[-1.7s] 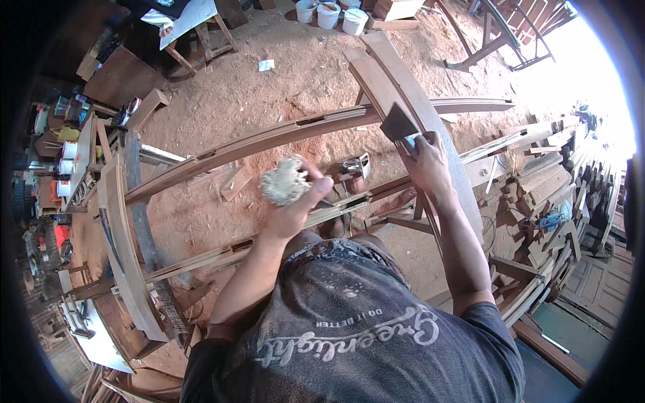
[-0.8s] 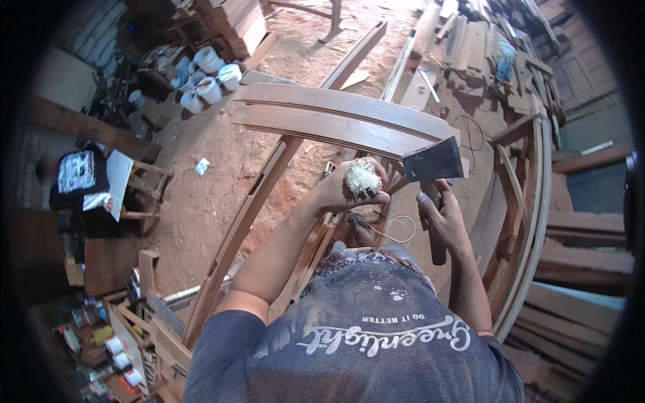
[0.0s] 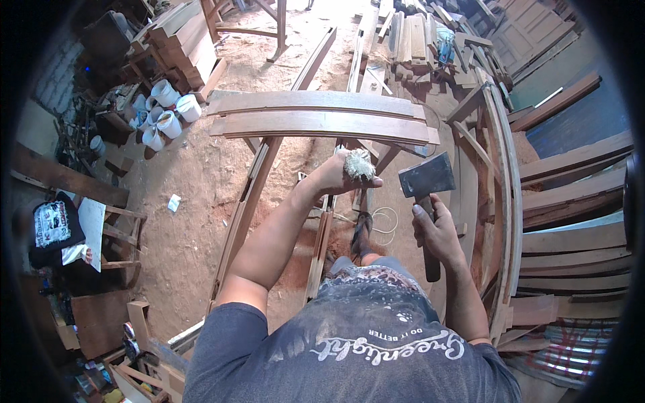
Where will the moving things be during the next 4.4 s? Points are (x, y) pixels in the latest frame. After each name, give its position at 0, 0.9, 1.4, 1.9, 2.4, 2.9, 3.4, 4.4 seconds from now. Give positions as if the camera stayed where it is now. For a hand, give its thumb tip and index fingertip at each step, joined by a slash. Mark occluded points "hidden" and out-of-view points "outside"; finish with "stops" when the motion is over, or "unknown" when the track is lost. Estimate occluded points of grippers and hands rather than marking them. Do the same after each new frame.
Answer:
hatchet with dark steel head and wooden handle: (425, 187) (377, 149) (377, 137) (382, 118) (397, 83) (404, 122) (408, 175) (421, 126)
chisel with frayed, mushroomed handle: (359, 167) (334, 167) (331, 165) (330, 157) (333, 164) (337, 168) (332, 154) (340, 161)
left hand: (381, 185)/(368, 172) (371, 174)/(365, 168) (358, 174)/(353, 168) (356, 170)/(347, 165) (357, 169)/(347, 169) (348, 165)/(349, 163) (358, 160)/(348, 160) (365, 169)/(354, 165)
right hand: (416, 207)/(419, 204) (387, 171)/(390, 159) (384, 164)/(390, 162) (387, 147)/(391, 143) (386, 131)/(388, 125) (374, 157)/(379, 151) (402, 190)/(402, 203) (411, 154)/(405, 165)

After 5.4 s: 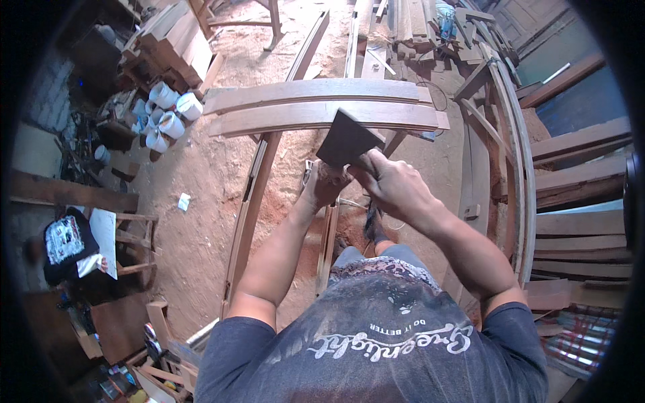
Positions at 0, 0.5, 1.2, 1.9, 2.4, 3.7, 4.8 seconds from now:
hatchet with dark steel head and wooden handle: (352, 145) (372, 150) (434, 188) (428, 163) (428, 136) (390, 159) (438, 109)
chisel with frayed, mushroomed handle: (332, 175) (337, 173) (343, 155) (357, 162) (359, 166) (360, 184) (361, 164)
left hand: (354, 174)/(350, 165) (357, 170)/(357, 155) (373, 162)/(356, 158) (382, 171)/(367, 172) (379, 175)/(368, 175) (374, 180)/(376, 175) (378, 175)/(372, 173)
right hand: (364, 169)/(373, 160) (375, 178)/(387, 175) (428, 201)/(425, 216) (423, 182)/(420, 197) (425, 159)/(418, 172) (396, 185)/(403, 178) (432, 132)/(424, 150)

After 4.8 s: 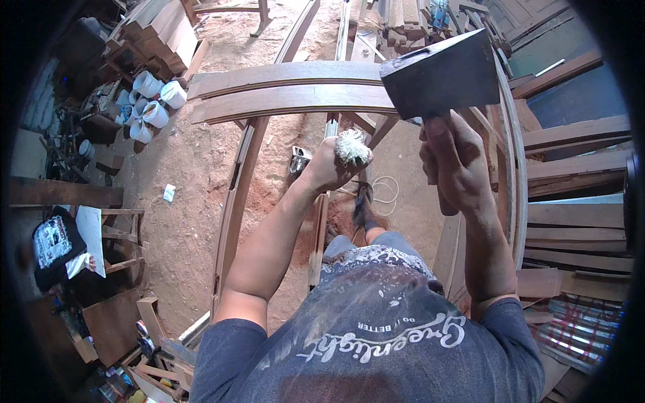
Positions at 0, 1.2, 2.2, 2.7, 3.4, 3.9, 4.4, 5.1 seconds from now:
hatchet with dark steel head and wooden handle: (440, 91) (349, 128) (363, 135) (356, 122) (397, 158) (420, 159) (339, 130) (387, 134)
chisel with frayed, mushroomed handle: (352, 149) (315, 159) (324, 190) (322, 155) (322, 139) (327, 146) (322, 164) (329, 135)
left hand: (370, 160)/(363, 159) (341, 153)/(339, 136) (343, 171)/(340, 167) (340, 156)/(340, 147) (344, 137)/(336, 142) (350, 146)/(337, 147) (349, 148)/(346, 140) (353, 143)/(343, 140)
right hand: (435, 114)/(424, 133) (363, 162)/(371, 155) (372, 164)/(382, 155) (365, 153)/(375, 149) (390, 179)/(393, 180) (415, 179)/(409, 187) (356, 151)/(365, 140) (382, 159)/(386, 161)

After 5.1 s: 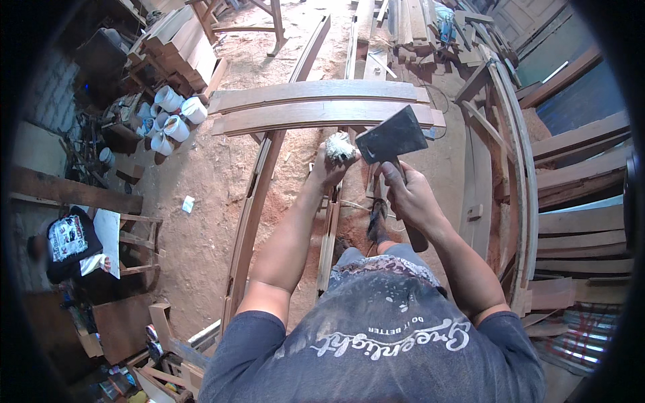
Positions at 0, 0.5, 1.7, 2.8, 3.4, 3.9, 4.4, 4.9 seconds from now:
hatchet with dark steel head and wooden handle: (391, 146) (460, 95) (424, 95) (412, 200) (342, 160) (284, 137) (260, 137) (259, 129)
chisel with frayed, mushroomed handle: (340, 149) (339, 170) (336, 174) (345, 136) (198, 194) (207, 184) (215, 188) (215, 185)
left hand: (362, 156)/(353, 153) (356, 177)/(352, 169) (356, 180)/(350, 170) (372, 152)/(361, 133) (207, 173)/(207, 179) (216, 162)/(215, 172) (222, 166)/(222, 174) (223, 162)/(225, 173)
right hand: (386, 168)/(392, 172) (393, 152)/(389, 145) (395, 149)/(387, 142) (409, 211)/(413, 225) (351, 177)/(361, 179) (299, 145)/(307, 145) (271, 143)/(282, 145) (268, 137)/(280, 141)

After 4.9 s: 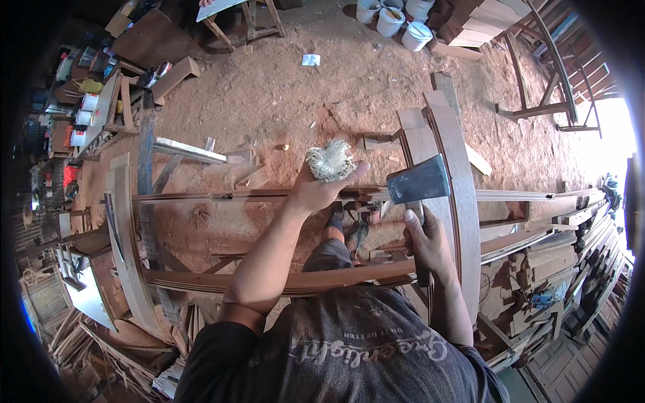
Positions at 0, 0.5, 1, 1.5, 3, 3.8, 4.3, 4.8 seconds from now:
hatchet with dark steel head and wooden handle: (417, 189) (447, 137) (441, 82) (389, 96) (468, 139) (441, 132) (354, 147) (375, 134)
chisel with frayed, mushroomed handle: (331, 162) (336, 179) (313, 171) (327, 180) (316, 180) (329, 168) (329, 184) (317, 178)
left hand: (363, 166)/(350, 171) (370, 181)/(358, 175) (348, 176)/(343, 174) (358, 181)/(355, 175) (353, 180)/(342, 183) (359, 173)/(348, 175) (364, 178)/(363, 170) (346, 179)/(344, 176)
right hand: (409, 211)/(406, 219) (427, 175)/(419, 168) (408, 163)/(418, 156) (389, 162)/(403, 153) (451, 171)/(434, 184) (435, 155)/(427, 181) (373, 178)/(396, 165) (387, 182)/(409, 169)

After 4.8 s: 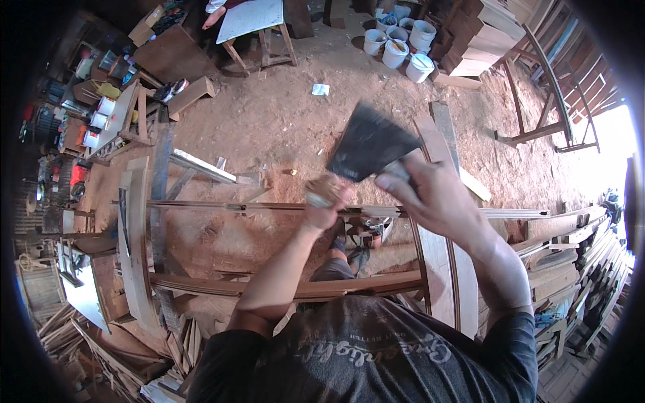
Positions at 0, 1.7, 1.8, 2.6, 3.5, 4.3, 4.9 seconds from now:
hatchet with dark steel head and wooden handle: (374, 148) (436, 212) (436, 210) (472, 126) (399, 183) (452, 248) (441, 201)
chisel with frayed, mushroomed handle: (324, 191) (333, 186) (335, 186) (353, 192) (361, 201) (336, 206) (342, 194)
left hand: (350, 193)/(349, 191) (361, 189)/(355, 193) (362, 189)/(356, 193) (375, 196)/(375, 194) (380, 208)/(378, 202) (364, 197)/(356, 203) (369, 191)/(365, 195)
right hand: (383, 184)/(402, 178) (430, 226)/(425, 242) (430, 223)/(426, 239) (397, 185)/(406, 174) (407, 206)/(415, 205) (443, 257)/(436, 269) (436, 217)/(431, 230)

